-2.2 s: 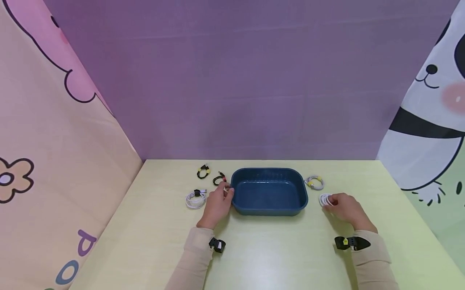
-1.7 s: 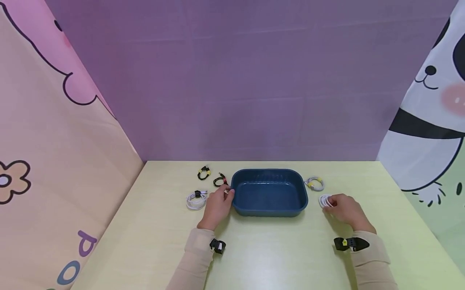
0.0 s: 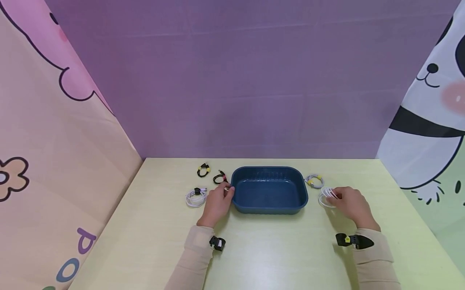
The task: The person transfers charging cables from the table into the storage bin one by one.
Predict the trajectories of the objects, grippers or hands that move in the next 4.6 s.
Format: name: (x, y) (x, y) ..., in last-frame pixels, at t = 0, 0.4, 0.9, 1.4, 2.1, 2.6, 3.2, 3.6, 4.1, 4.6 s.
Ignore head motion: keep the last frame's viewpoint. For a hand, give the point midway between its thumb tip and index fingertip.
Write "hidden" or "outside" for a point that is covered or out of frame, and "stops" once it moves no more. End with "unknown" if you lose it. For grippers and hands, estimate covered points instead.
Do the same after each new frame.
white coiled cable with black tie: (328, 196) (327, 194) (326, 191) (324, 187) (322, 184) (322, 181) (320, 180) (318, 179) (314, 179) (310, 179)
right hand: (321, 199) (319, 196) (319, 191) (318, 189) (316, 187) (316, 185) (314, 184) (312, 184) (309, 183) (305, 184)

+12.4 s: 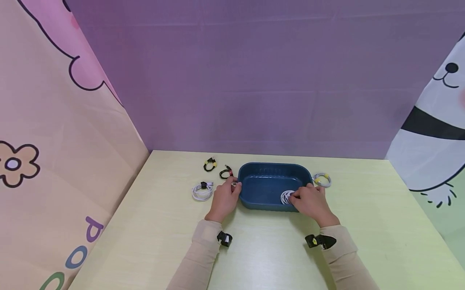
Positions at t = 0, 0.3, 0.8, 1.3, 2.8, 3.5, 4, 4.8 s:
right hand: (283, 200) (283, 199) (283, 196) (293, 183) (314, 185) (314, 186) (313, 186) (314, 190)

